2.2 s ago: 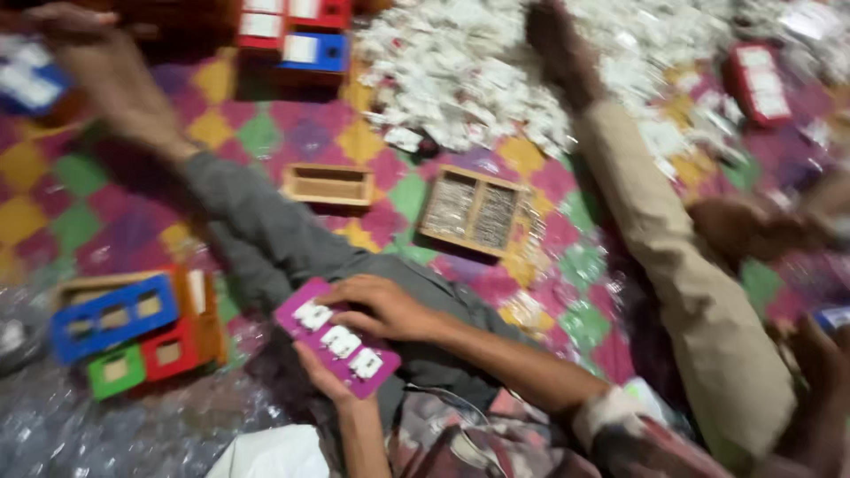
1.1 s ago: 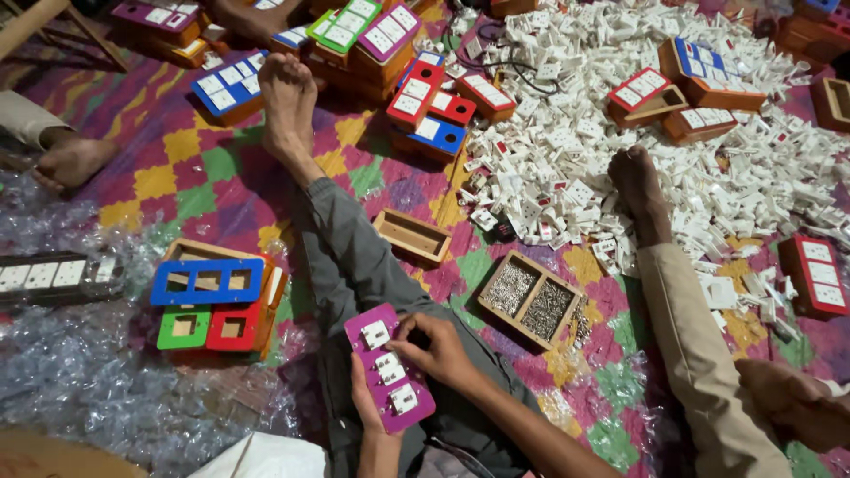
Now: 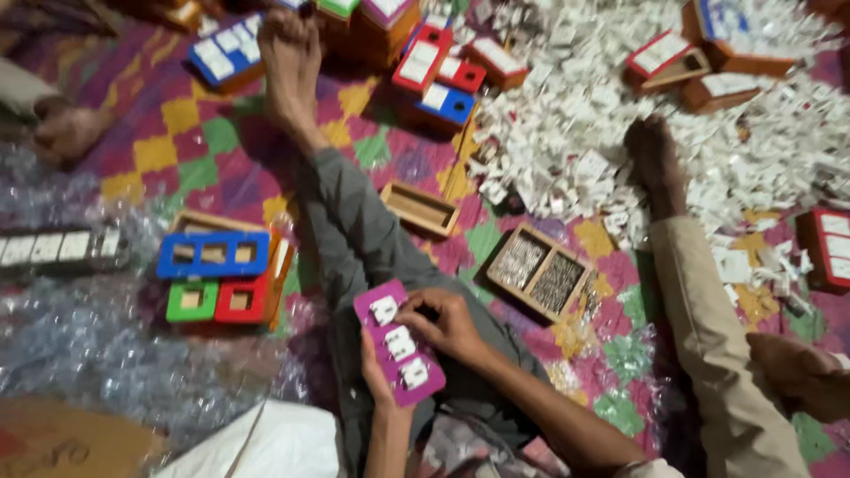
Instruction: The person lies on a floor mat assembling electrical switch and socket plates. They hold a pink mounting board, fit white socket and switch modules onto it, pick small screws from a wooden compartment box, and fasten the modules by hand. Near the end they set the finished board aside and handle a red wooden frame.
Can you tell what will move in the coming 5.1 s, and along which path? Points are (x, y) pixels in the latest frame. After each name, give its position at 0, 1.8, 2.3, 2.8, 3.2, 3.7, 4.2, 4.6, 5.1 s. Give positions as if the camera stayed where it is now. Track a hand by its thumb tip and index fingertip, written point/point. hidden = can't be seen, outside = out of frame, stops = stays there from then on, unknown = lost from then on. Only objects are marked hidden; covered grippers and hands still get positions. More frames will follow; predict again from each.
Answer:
pink switch board with white socket and switch modules: (398, 343) (445, 319) (438, 316) (436, 322) (436, 324) (431, 331) (424, 356) (407, 363) (411, 363)
left hand: (362, 334)/(391, 310) (435, 316)/(419, 294) (425, 309)/(408, 288) (424, 308)/(407, 287) (422, 311)/(408, 291) (423, 317)/(421, 306) (398, 322)/(407, 319) (375, 326)/(404, 328) (385, 327)/(401, 310)

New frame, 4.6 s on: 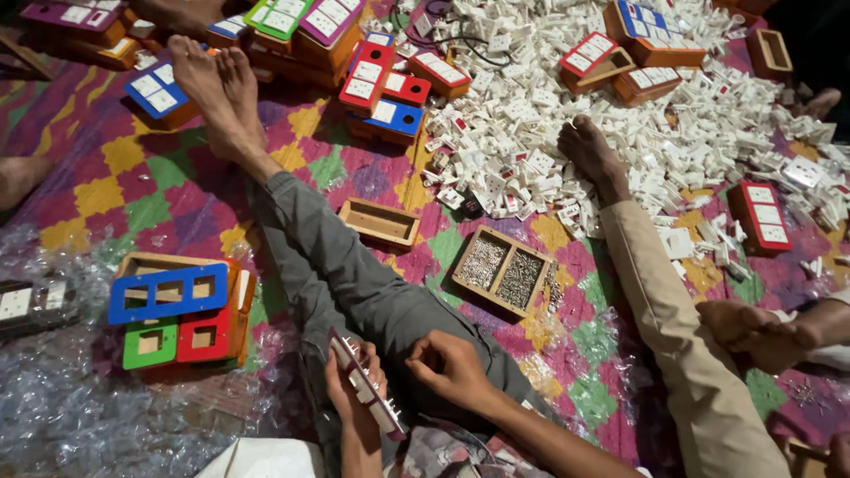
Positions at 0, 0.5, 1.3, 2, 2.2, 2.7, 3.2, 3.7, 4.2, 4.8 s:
pink switch board with white socket and switch modules: (365, 385) (370, 385) (360, 399) (369, 392) (386, 388) (404, 381) stops
left hand: (329, 352)/(359, 350) (340, 352)/(355, 332) (332, 364)/(350, 343) (350, 359)/(360, 343) (373, 356)/(378, 344) (397, 356)/(398, 353) (394, 354)/(394, 349) (393, 353)/(388, 338) (391, 353)/(389, 343) (392, 358)/(386, 345)
right hand: (412, 364)/(419, 356) (410, 368)/(417, 362) (401, 374)/(412, 372) (416, 344)/(423, 336) (467, 306)/(472, 299) (521, 291)/(519, 289) (524, 284)/(524, 279) (437, 328)/(434, 322) (405, 350)/(402, 344) (404, 351)/(413, 336)

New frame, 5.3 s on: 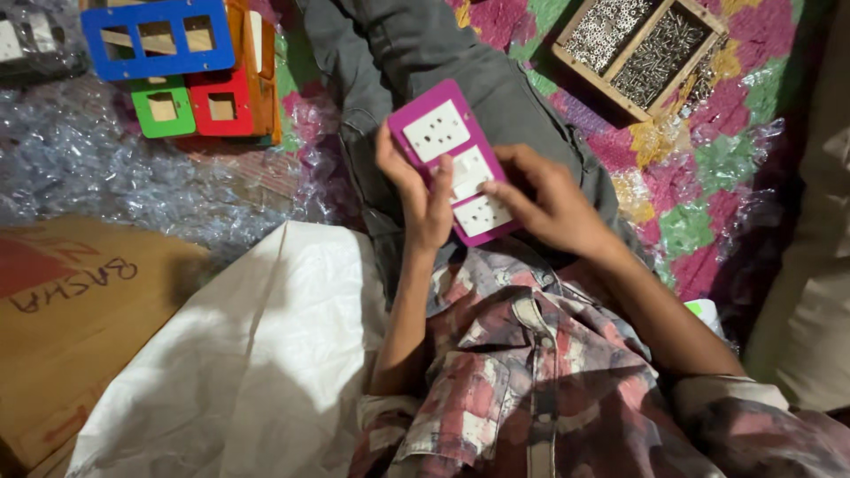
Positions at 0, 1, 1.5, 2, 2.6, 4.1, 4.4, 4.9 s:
pink switch board with white socket and switch modules: (457, 166) (519, 176) (370, 117) (373, 115) (369, 113) (363, 119) stops
left hand: (440, 155)/(391, 122) (506, 233)/(466, 151) (350, 156)/(416, 121) (349, 154)/(414, 118) (350, 156)/(395, 112) (349, 158)/(388, 112) (345, 158)/(402, 117) (342, 159)/(400, 119)
right hand: (487, 188)/(485, 160) (606, 108)/(542, 141) (584, 52)/(593, 45) (597, 42)/(607, 39) (442, 134)/(439, 122) (424, 153)/(415, 140) (496, 175)/(508, 105) (581, 229)/(603, 172)

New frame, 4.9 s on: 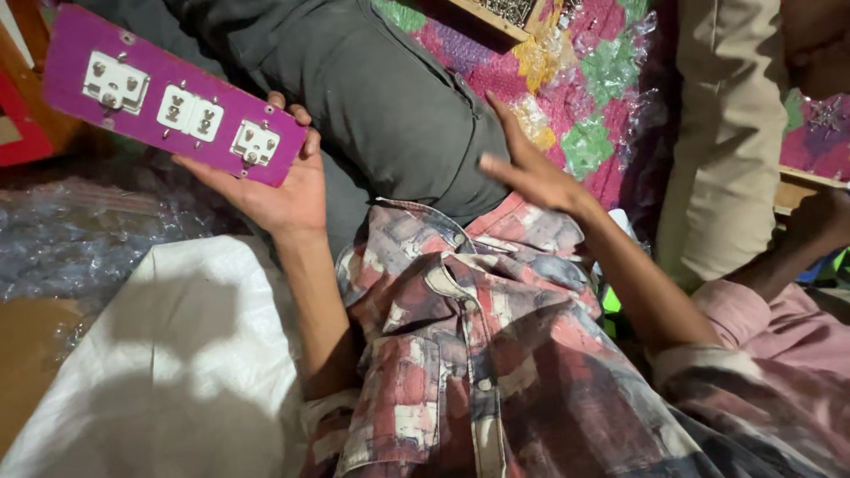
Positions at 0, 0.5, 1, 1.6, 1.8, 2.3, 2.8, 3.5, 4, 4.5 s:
pink switch board with white socket and switch modules: (182, 105) (117, 168) (51, 318) (85, 286) (100, 279) (130, 215) (221, 102) (213, 109) (216, 105) (214, 102)
left hand: (175, 154)/(236, 87) (118, 220)/(163, 143) (70, 355)/(62, 285) (103, 329)/(104, 263) (124, 313)/(131, 251) (136, 262)/(168, 188) (205, 159)/(242, 92) (217, 154)/(254, 96) stops
right hand: (478, 170)/(491, 102) (442, 73)/(431, 61) (455, 64)/(443, 66) (454, 59)/(441, 34) (428, 29)/(418, 16) (440, 65)/(413, 70) (327, 143)/(303, 72) (296, 162)/(289, 125) (299, 159)/(282, 124) (295, 135)/(275, 118)

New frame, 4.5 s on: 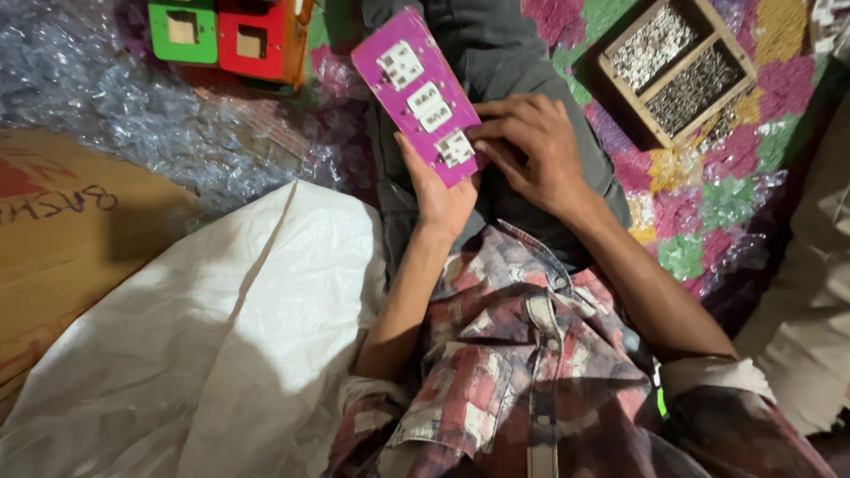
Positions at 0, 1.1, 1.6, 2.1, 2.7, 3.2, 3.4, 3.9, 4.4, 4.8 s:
left hand: (397, 137)/(441, 103) (404, 130)/(448, 95) (403, 130)/(447, 96) (403, 131)/(441, 95) (399, 134)/(438, 95) (448, 133)/(457, 112) (448, 127)/(460, 109) (450, 126)/(459, 110) stops

